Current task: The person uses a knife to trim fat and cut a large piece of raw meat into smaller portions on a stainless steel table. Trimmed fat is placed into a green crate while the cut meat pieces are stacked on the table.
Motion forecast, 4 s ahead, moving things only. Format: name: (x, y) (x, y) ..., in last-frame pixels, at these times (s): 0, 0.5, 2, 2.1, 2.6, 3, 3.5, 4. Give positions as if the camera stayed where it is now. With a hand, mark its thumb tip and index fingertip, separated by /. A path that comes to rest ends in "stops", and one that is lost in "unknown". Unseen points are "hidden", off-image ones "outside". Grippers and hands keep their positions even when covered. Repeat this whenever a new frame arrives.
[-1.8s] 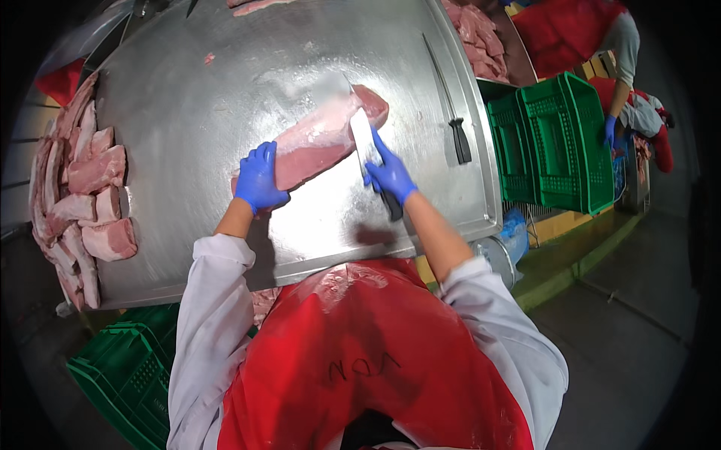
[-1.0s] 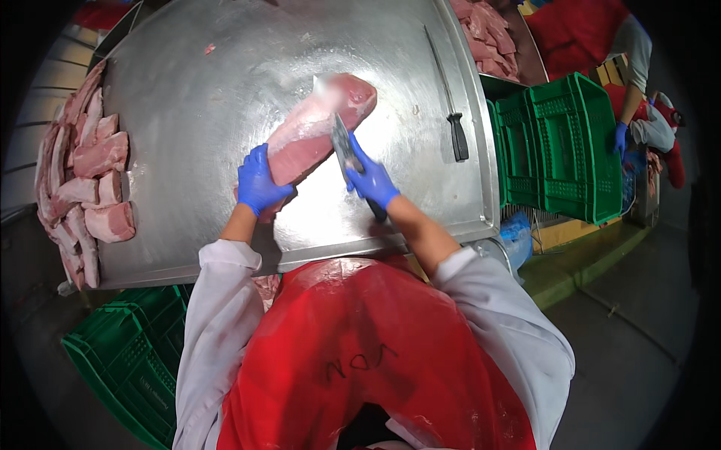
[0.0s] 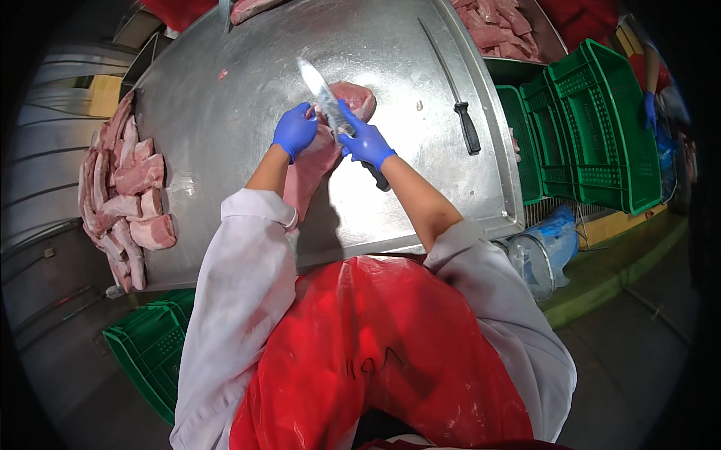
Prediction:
large black-handled butcher knife: (336, 117) (347, 158) (314, 194) (311, 191) (281, 187) (274, 201) (296, 223) (373, 210)
lean pink pork loin: (318, 152) (314, 154) (294, 167) (294, 170) (266, 184) (237, 205) (294, 188) hidden
thin strip of trimmed fat: hidden (315, 107) (260, 129) (260, 132) (218, 153) (171, 186) (213, 155) (608, 118)
left hand: (313, 115)/(309, 116) (311, 106)/(308, 107) (258, 101)/(262, 98) (258, 102)/(265, 96) (196, 120)/(203, 113) (138, 166)/(142, 153) (159, 122)/(181, 86) (571, 81)/(582, 69)
right hand: (341, 138)/(342, 103) (347, 166)/(338, 134) (323, 209)/(313, 177) (315, 200)/(307, 168) (294, 205)/(287, 175) (283, 217)/(270, 188) (311, 232)/(283, 211) (335, 192)/(324, 165)

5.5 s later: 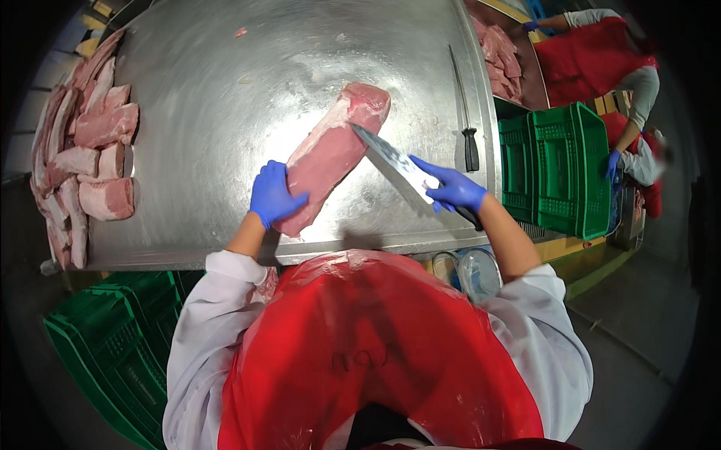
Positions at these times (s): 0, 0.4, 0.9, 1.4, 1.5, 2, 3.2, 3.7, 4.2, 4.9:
large black-handled butcher knife: (415, 175) (414, 128) (375, 135) (350, 144) (343, 148) (352, 193) (292, 249) (346, 93) (341, 94) (359, 124)
lean pink pork loin: (332, 155) (337, 145) (324, 156) (324, 160) (323, 159) (314, 167) (308, 163) (312, 164) (355, 168) (352, 167)
thin strip of trimmed fat: hidden hidden (331, 101) (334, 105) (329, 106) (299, 120) (171, 335) hidden hidden hidden
left hand: (306, 188)/(286, 167) (343, 101)/(333, 99) (335, 97)/(328, 98) (338, 92)/(335, 91) (332, 87)/(329, 86) (306, 90)/(306, 86) (129, 380)/(113, 359) (236, 263)/(213, 244) (337, 218)/(333, 206) (273, 183)/(276, 180)
right hand: (426, 188)/(410, 153) (411, 144)/(421, 112) (384, 145)/(365, 116) (361, 151)/(349, 120) (355, 162)/(344, 128) (355, 199)/(345, 164) (324, 245)/(289, 227) (341, 104)/(342, 74) (347, 103)/(341, 73) (379, 137)/(359, 109)

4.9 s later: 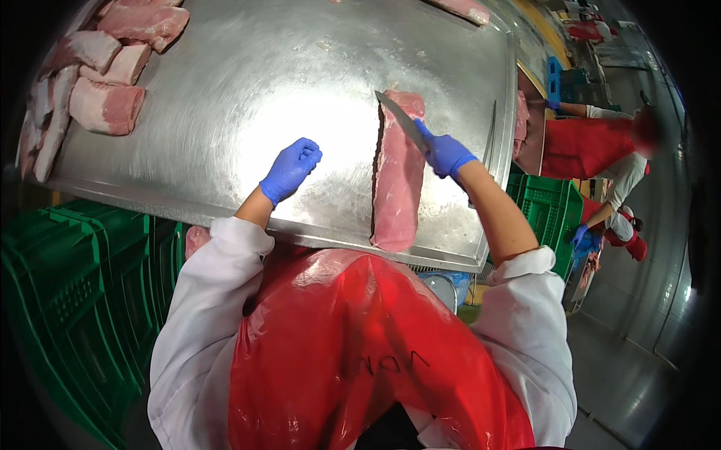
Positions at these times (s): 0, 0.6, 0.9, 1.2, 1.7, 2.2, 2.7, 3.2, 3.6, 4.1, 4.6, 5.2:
large black-handled butcher knife: (417, 137) (401, 209) (457, 201) (448, 193) (401, 188) (391, 184) (381, 223) (385, 242) (422, 184) (388, 165) (385, 146) (366, 147)
lean pink pork loin: (399, 171) (399, 171) (398, 169) (399, 170) (397, 170) (402, 167) (399, 168) (395, 177) (395, 177) (395, 177) (391, 170) (374, 157)
small flap of trimmed fat: hidden hidden hidden (385, 130) (375, 127) (384, 127) (380, 122) (353, 107) (149, 235) hidden hidden hidden
left hand: (319, 157)/(318, 155) (319, 115)/(315, 112) (393, 142)/(381, 131) (387, 136)/(383, 134) (378, 132)/(379, 131) (382, 128)/(388, 125) (379, 125)/(386, 120) (354, 123)/(360, 115) (160, 229)/(158, 232) (192, 265)/(173, 264) (363, 201)/(338, 161) (342, 189)/(321, 154)
right hand: (431, 155)/(421, 124) (408, 228)/(414, 188) (449, 229)/(470, 195) (440, 213)/(462, 184) (408, 209)/(412, 171) (394, 207)/(401, 169) (383, 254)/(393, 216) (392, 273)/(402, 240) (413, 209)/(431, 183) (381, 197)/(395, 168) (399, 165)/(400, 158) (372, 166)/(372, 154)

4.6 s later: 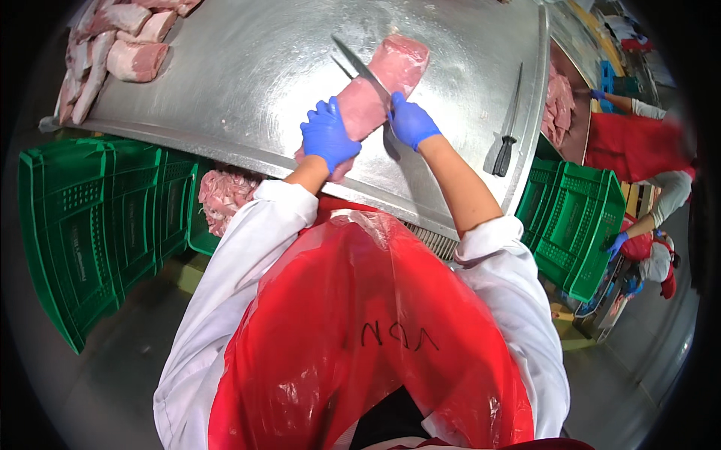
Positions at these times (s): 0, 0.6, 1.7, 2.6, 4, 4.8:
large black-handled butcher knife: (380, 90) (364, 93) (439, 193) (468, 241) (407, 150) (446, 179)
lean pink pork loin: (366, 101) (348, 88) (595, 54) hidden hidden hidden
cut pork loin portion: hidden (390, 67) (390, 67) (608, 108) hidden hidden
long fat-covered pork loin: (136, 61) (136, 61) (136, 61) hidden (125, 73) (182, 91)
left hand: (354, 146)/(328, 103) (331, 131)/(313, 97) (498, 35)/(485, 7) (598, 90)/(590, 89) (140, 80)/(117, 81) (206, 108)/(171, 92)
right hand: (395, 109)/(398, 104) (369, 112)/(373, 102) (431, 218)/(437, 211) (457, 263)/(459, 266) (402, 180)/(406, 182) (442, 198)/(444, 202)

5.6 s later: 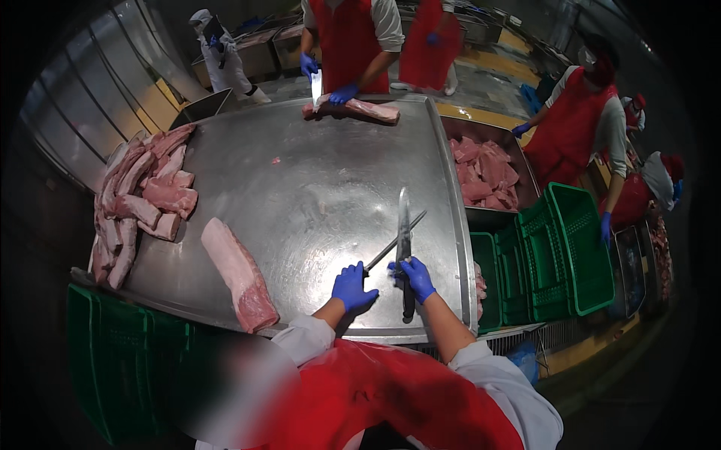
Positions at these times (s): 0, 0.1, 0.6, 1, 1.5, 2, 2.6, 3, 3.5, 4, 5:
large black-handled butcher knife: (404, 250) (434, 248) (406, 319) (400, 233) (331, 290) (453, 248) (407, 261) (455, 315) (471, 319) (409, 299) (275, 226)
black-handled honing steel: (389, 247) (383, 253) (385, 278) (377, 296) (367, 269) (370, 303) (411, 311) (394, 227) (434, 212) stops
long fat-covered pork loin: (239, 274) (239, 274) (239, 274) (239, 274) (239, 274) (239, 274) (239, 274) (239, 274) (239, 274) (239, 277) (253, 248)
left hand: (364, 289)/(351, 267) (364, 283)/(355, 273) (356, 311)/(349, 305) (353, 322)/(345, 317) (344, 321)/(350, 327) (324, 335)/(317, 326) (336, 343)/(335, 331) (377, 262)/(375, 255) (354, 219)/(341, 204) (216, 241)/(219, 240) (256, 217)/(259, 206)
right hand: (402, 260)/(401, 262) (429, 263)/(429, 262) (417, 337)/(416, 305) (402, 245)/(411, 221) (363, 310)/(344, 289) (440, 275)/(434, 274) (414, 288)/(410, 296) (457, 334)/(452, 339) (471, 339)/(466, 343) (410, 314)/(408, 318) (277, 235)/(280, 211)

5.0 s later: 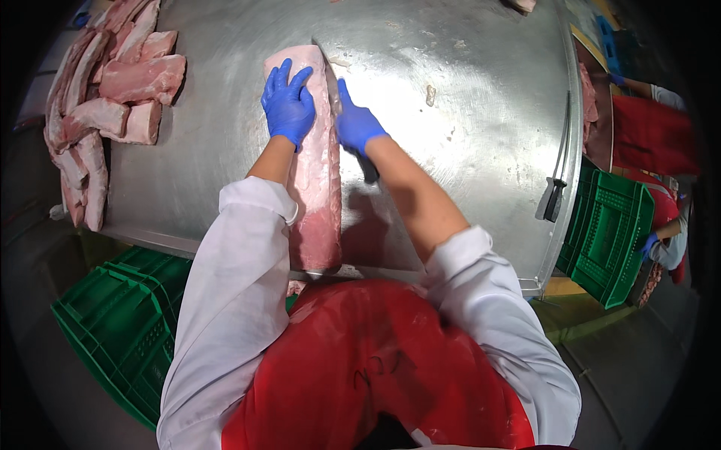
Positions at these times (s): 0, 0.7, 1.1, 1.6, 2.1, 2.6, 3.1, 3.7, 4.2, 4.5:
large black-handled butcher knife: (338, 103) (337, 107) (345, 173) (346, 179) (397, 271) (479, 240) (311, 119) (307, 169) (474, 241) (488, 252)
long fat-covered pork loin: (313, 155) (310, 149) (310, 158) (315, 176) (277, 123) (260, 114) (264, 183) (269, 180) (256, 164) (256, 164)
long narrow strip of pork: hidden hidden (342, 162) (342, 162) (342, 162) (324, 154) (303, 126) (356, 115) (358, 113) (354, 175)
left hand: (305, 88)/(311, 71) (317, 145)/(306, 110) (312, 150)/(302, 118) (318, 182)/(309, 155) (274, 138)/(253, 118) (252, 110)/(240, 98) (256, 180)/(254, 155) (260, 169)/(255, 155) (392, 161)/(381, 126) (353, 181)/(358, 168)
right hand: (343, 120)/(345, 79) (341, 120)/(344, 81) (350, 193)/(350, 153) (354, 200)/(350, 158) (414, 291)/(406, 262) (477, 265)/(491, 229) (318, 131)/(320, 104) (316, 178)/(310, 145) (471, 264)/(488, 234) (484, 274)/(501, 246)

